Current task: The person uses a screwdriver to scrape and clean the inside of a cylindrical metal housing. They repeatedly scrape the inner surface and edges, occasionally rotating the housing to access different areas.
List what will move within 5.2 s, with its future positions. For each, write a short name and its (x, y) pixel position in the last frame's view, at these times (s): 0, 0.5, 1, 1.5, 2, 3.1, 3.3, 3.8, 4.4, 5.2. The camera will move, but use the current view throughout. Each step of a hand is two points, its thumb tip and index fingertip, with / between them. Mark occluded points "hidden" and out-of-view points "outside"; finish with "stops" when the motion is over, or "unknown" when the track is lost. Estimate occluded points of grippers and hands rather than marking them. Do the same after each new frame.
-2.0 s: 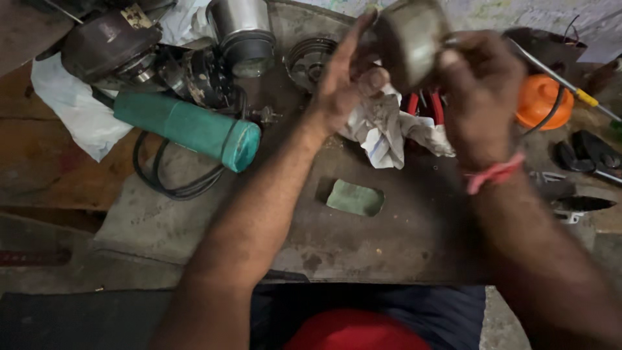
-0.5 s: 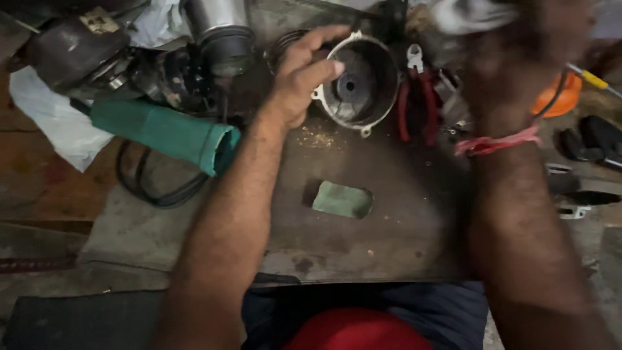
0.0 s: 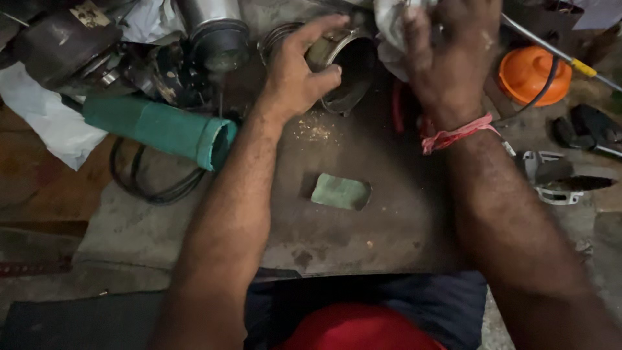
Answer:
cylindrical metal housing: (344, 70) (342, 78) (346, 76) (357, 75) (360, 79) (357, 85) (357, 76) (349, 81) (354, 81) (357, 82)
green-handled screwdriver: (583, 68) (577, 88) (572, 104) (567, 117) (477, 116) (460, 121) (439, 147) (476, 89) (502, 94) (470, 90)
white cloth rag: (400, 34) (423, 61) stops
left hand: (337, 70)/(342, 18) (344, 44)/(332, 34) (355, 62)/(353, 28) (364, 41)/(343, 41) (365, 50)/(368, 29) (355, 46)/(357, 42) (353, 42)/(344, 46) (349, 45)/(344, 52) (353, 38)/(347, 58) (361, 41)/(351, 53)
right hand: (407, 9)/(425, 3) (544, 9)/(558, 7) (585, 22)/(587, 18) (436, 102)/(441, 78) (384, 98)/(395, 107) (377, 108)/(381, 104) (364, 114)/(366, 113) (381, 106)/(390, 91) (379, 86)/(393, 101) (380, 103)/(391, 110)

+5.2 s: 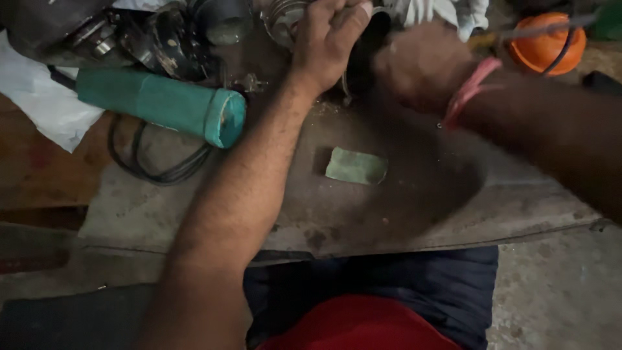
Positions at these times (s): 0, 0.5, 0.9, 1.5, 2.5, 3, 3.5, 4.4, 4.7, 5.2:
cylindrical metal housing: (363, 54) (364, 57) (366, 58) (367, 60) (355, 59) (348, 59) (363, 71) (362, 51) (369, 45) (372, 42)
green-handled screwdriver: (488, 40) (482, 64) (479, 67) (513, 78) (505, 35) (501, 11) (379, 28) outside (335, 24) (353, 10)
left hand: (367, 11)/(356, 25) (367, 18)/(369, 7) (369, 22)/(370, 9) (370, 26)/(371, 12) (374, 41)/outside (358, 30)/outside (383, 54)/(406, 8) outside (384, 21)/(345, 29) (353, 40)/(350, 26)
right hand: (388, 74)/(398, 82) (393, 89)/(397, 85) (388, 89)/(394, 92) (377, 94)/(378, 94) (426, 81)/(415, 74) (401, 31)/(396, 15) outside (377, 24)/(376, 12) (382, 19)/outside (382, 19)/(382, 1)

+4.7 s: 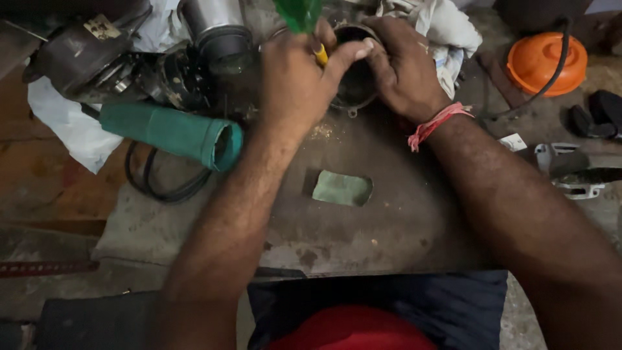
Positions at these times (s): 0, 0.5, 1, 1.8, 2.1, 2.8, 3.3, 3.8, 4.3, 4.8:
green-handled screwdriver: (319, 53) (339, 37) (291, 56) (277, 75) (276, 75) (299, 80) (297, 77) (288, 78) (277, 78) (280, 80)
left hand: (364, 48)/(329, 57) (342, 64)/(337, 52) (332, 71)/(317, 70) (325, 71)/(317, 71) (325, 69)/(319, 68) (333, 79)/(324, 82) (335, 78)/(323, 77) (330, 76)/(324, 75) (327, 72)/(320, 71) (325, 74)/(318, 73)
right hand: (369, 42)/(367, 22) (370, 41)/(370, 24) (374, 45)/(369, 26) (382, 64)/(374, 27) (384, 63)/(375, 26) (382, 63)/(375, 27) (380, 64)/(373, 28) (379, 62)/(378, 23) stops

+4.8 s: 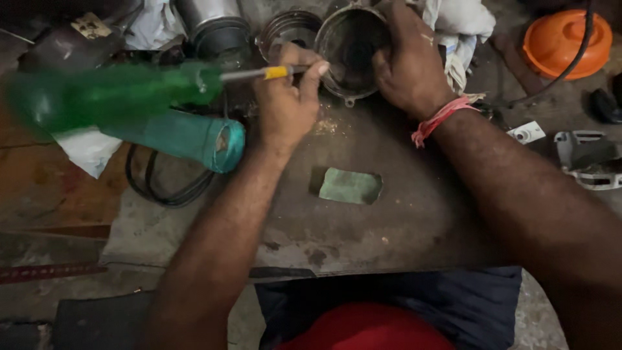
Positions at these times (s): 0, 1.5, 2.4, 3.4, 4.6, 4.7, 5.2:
green-handled screwdriver: (275, 72) (282, 64) (272, 52) (287, 63) (265, 75) (273, 87) (277, 82)
right hand: (384, 47)/outside (380, 47)/(374, 4) (379, 48)/(369, 4) (376, 54)/(357, 4) (382, 48)/(371, 2) (382, 48)/outside (382, 46)/outside

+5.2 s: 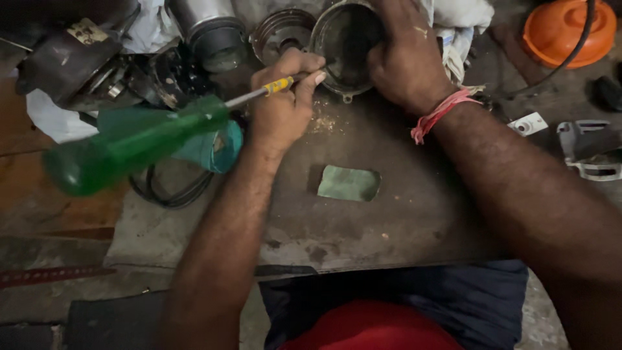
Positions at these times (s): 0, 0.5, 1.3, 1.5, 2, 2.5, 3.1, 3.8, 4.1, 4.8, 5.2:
cylindrical metal housing: (348, 49) (348, 50) (345, 49) (346, 48) (348, 48) (352, 59) (356, 29) (372, 30) (356, 56) stops
green-handled screwdriver: (276, 86) (279, 84) (268, 78) (275, 81) (275, 83) (273, 83) (163, 90) (193, 92) (208, 92) (307, 100) (309, 86)
left hand: (319, 72)/(316, 64) (319, 72)/(315, 66) (319, 71)/(312, 66) (322, 70)/(313, 66) (325, 70)/(316, 64) (323, 75)/(315, 70) (238, 50)/(232, 51) (261, 56)/(252, 55) (276, 60)/(273, 56) (344, 82)/(343, 73) (336, 83)/(331, 79)
right hand: (381, 46)/outside (380, 50)/outside (383, 47)/outside (380, 45)/outside (379, 47)/outside (380, 40)/(397, 27) (366, 53)/outside (398, 23)/outside (386, 39)/(385, 4) stops

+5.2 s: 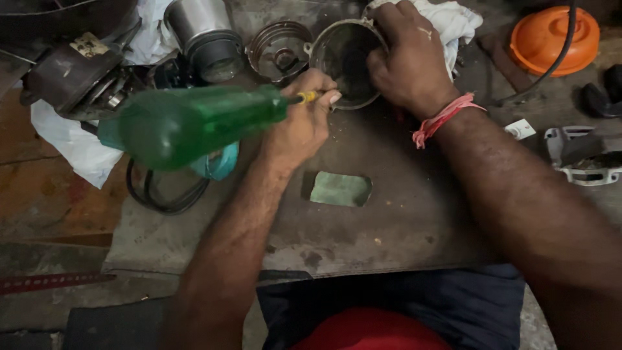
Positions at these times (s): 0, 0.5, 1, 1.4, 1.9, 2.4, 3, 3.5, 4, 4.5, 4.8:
cylindrical metal housing: (349, 64) (351, 65) (347, 63) (343, 66) (344, 64) (342, 65) (341, 64) (339, 64) (341, 68) (337, 66) (335, 65)
green-handled screwdriver: (306, 96) (311, 97) (284, 92) (291, 99) (306, 101) (293, 92) (277, 80) (293, 88) (265, 82) (263, 67) (271, 75)
left hand: (332, 93)/(328, 89) (333, 85)/(328, 83) (325, 77)/(316, 71) (329, 82)/(319, 80) (341, 91)/(331, 90) (330, 81)/(323, 80) (321, 77)/(313, 78) (329, 85)/(322, 84) (312, 77)/(305, 72) (315, 80)/(309, 76) (319, 78)/(311, 75)
right hand: (378, 54)/(376, 20) (377, 57)/(374, 22) (375, 60)/(354, 19) (374, 63)/(352, 22) (371, 60)/(350, 18) (373, 62)/(357, 21) (372, 64)/(354, 21) (369, 64)/(351, 21) (370, 64)/(352, 22) (367, 63)/(351, 27) (367, 65)/(353, 28)

